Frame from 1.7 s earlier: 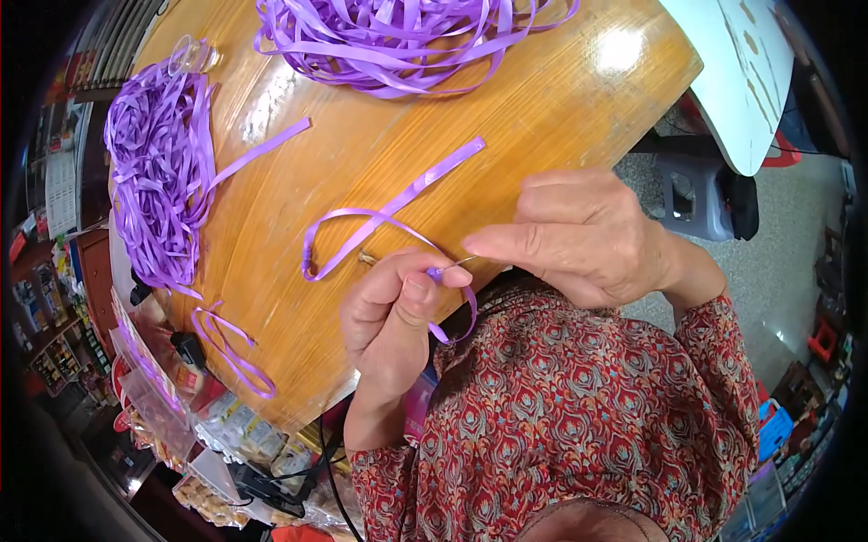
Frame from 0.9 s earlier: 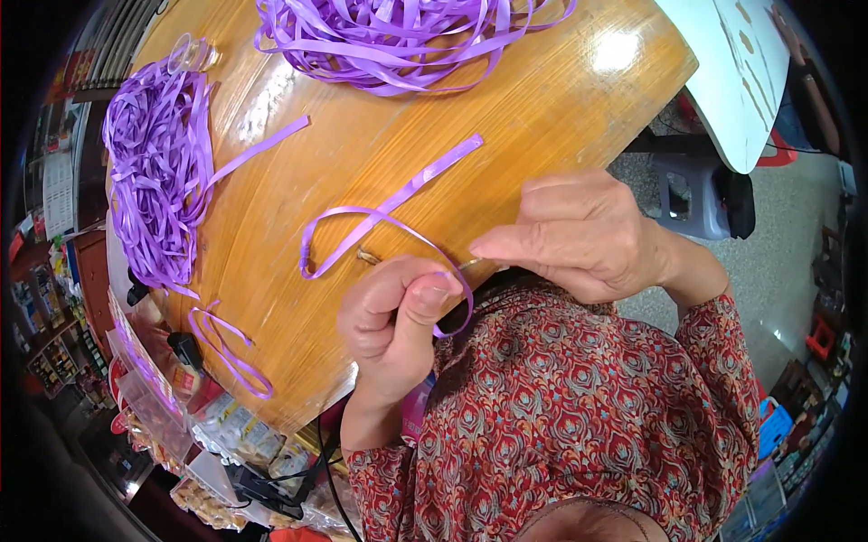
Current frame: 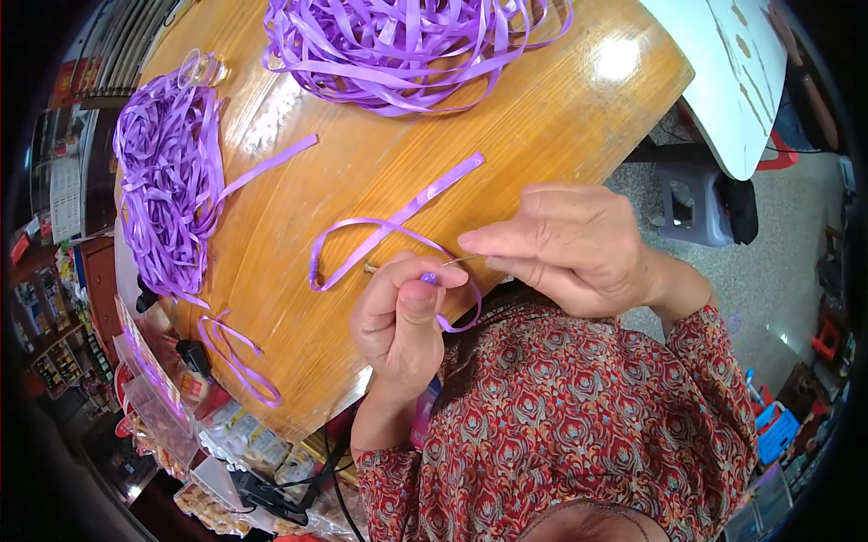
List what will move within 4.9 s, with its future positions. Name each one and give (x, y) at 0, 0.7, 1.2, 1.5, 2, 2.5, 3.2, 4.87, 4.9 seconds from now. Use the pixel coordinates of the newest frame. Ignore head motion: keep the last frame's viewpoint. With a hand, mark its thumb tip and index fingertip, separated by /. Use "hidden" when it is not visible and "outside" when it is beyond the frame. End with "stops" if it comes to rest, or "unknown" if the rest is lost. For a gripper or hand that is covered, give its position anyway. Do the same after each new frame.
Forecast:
purple ribbon strip with knotted end: (346, 222) (351, 225) (356, 225) (355, 225) (364, 226) (362, 229) (356, 233) (379, 234) (379, 235)
thin metal needle: (464, 259) (480, 272) (499, 259) (502, 228) (512, 241) (533, 217) (562, 172) (582, 277) (581, 277)
left hand: (418, 288)/(447, 277) (437, 286)/(469, 275) (454, 282)/(474, 265) (455, 283)/(481, 284) (459, 278)/(495, 273) (468, 264)/(511, 264) (462, 267)/(479, 239) (502, 282)/(493, 272) (502, 282)/(494, 271)
right hand: (503, 261)/(476, 239) (487, 264)/(473, 265) (497, 251)/(495, 247) (510, 229)/(503, 218) (510, 278)/(490, 247) (521, 251)/(500, 237) (526, 215)/(505, 197) (533, 261)/(523, 245) (533, 260)/(523, 247)

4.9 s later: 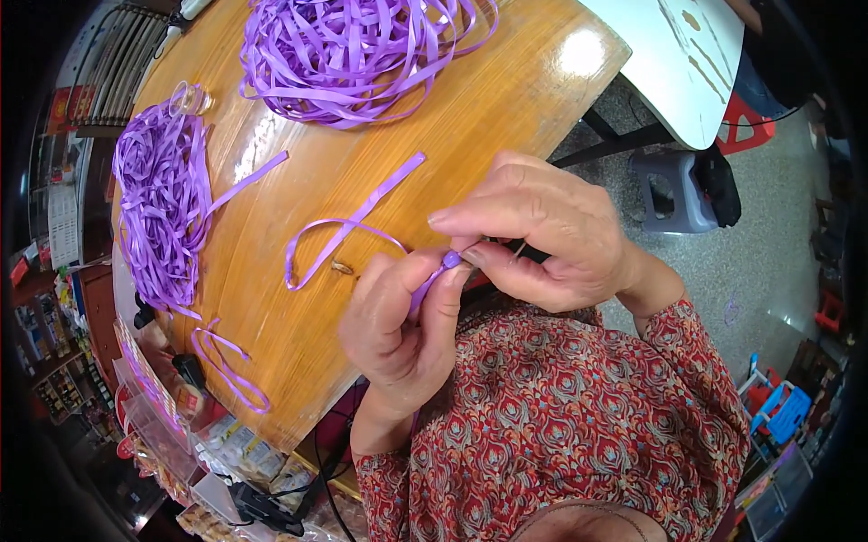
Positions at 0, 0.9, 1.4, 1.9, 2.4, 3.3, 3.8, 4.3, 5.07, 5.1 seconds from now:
purple ribbon strip with knotted end: (323, 222) (329, 214) (327, 215) (327, 215) (331, 218) (328, 227) (328, 225) (309, 222) (341, 264) (342, 257)
thin metal needle: (521, 249) (519, 224) (479, 300) (490, 276) (497, 300) (514, 274) (485, 277) (491, 203) hidden hidden
left hand: (453, 269)/(438, 254) (429, 265)/(446, 250) (432, 271)/(433, 251) (447, 276)/(434, 247) (455, 276)/(450, 264) (432, 290)/(471, 285) (442, 278)/(464, 276) (366, 277)/(428, 280) (135, 363)/(143, 361) (136, 361)/(144, 357)
right hand: (475, 240)/(443, 217) (476, 230)/(457, 208) (460, 242)/(456, 242) (463, 227)/(468, 231) (478, 231)/(473, 241) (474, 263)/(451, 254) (463, 254)/(459, 254) (447, 250)/(411, 199) (540, 184)/(527, 167) (546, 176)/(533, 159)

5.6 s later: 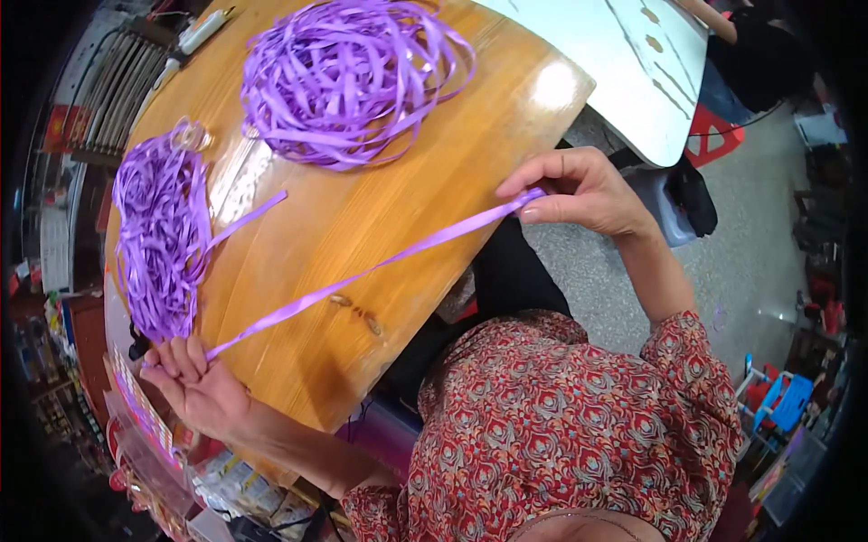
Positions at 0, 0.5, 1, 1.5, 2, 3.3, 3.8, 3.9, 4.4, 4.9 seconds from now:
purple ribbon strip with knotted end: (373, 268) (394, 227) (502, 143) (575, 40) (582, 38) (124, 316) (238, 298) (242, 285) (320, 137) (318, 66)
loosely coiled bundle of purple ribbon: (347, 84) (347, 84) (347, 84) (347, 84) (347, 84) (316, 85) (345, 44) (372, 28) outside outside
left hand: (143, 373)/(154, 364) (139, 366)/(147, 355) (268, 100)/(292, 92) outside outside (150, 276)/(161, 268) (186, 269)/(202, 266) (188, 260)/(206, 256) (207, 175)/(227, 171) (218, 174)/(230, 167)
right hand: (525, 214)/(508, 190) (517, 207)/(502, 182) (541, 122)/(536, 108) (626, 27)/(626, 17) (614, 57)/(613, 47) (311, 168)/(284, 90) (376, 37)/(378, 29) outside outside outside

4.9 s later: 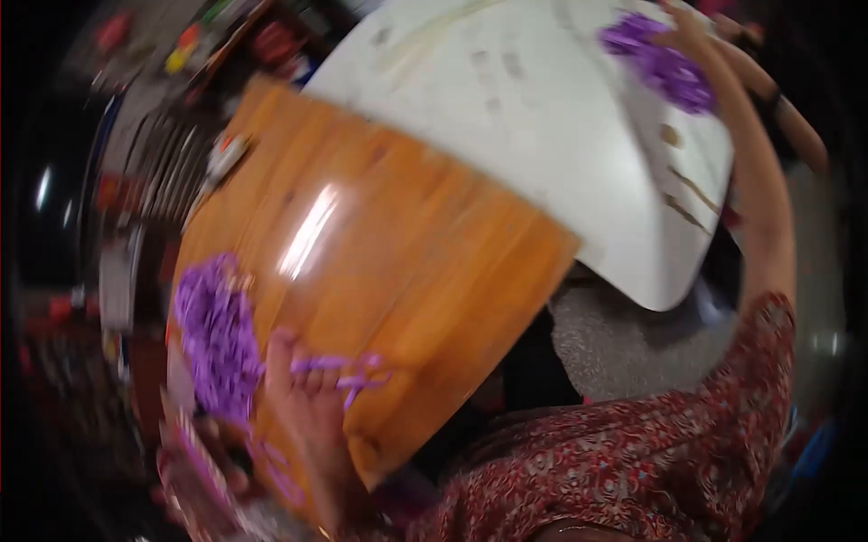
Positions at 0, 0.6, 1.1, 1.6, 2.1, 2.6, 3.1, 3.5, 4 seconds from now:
purple ribbon strip with knotted end: (342, 369) (302, 458) (217, 480) (199, 519) (181, 533) (187, 469) (190, 458) (194, 466) (194, 466)
loosely coiled bundle of purple ribbon: (660, 64) (643, 32) stops
left hand: (274, 339)/(285, 338) (249, 416)/(269, 405) (193, 464)/(205, 458) (176, 481)/(184, 475) (175, 480)/(179, 469) (180, 446)/(179, 445) (196, 439)/(187, 438) (178, 450)/(179, 451) (196, 346)/(169, 343)
right hand: (664, 42)/(655, 24) (366, 273)/(355, 265) (215, 438)/(211, 416) (170, 474)/(167, 459) (173, 457)/(180, 445) (295, 401)/(296, 392) (304, 389)/(302, 386) (304, 385)/(301, 382) (308, 390)/(296, 388)

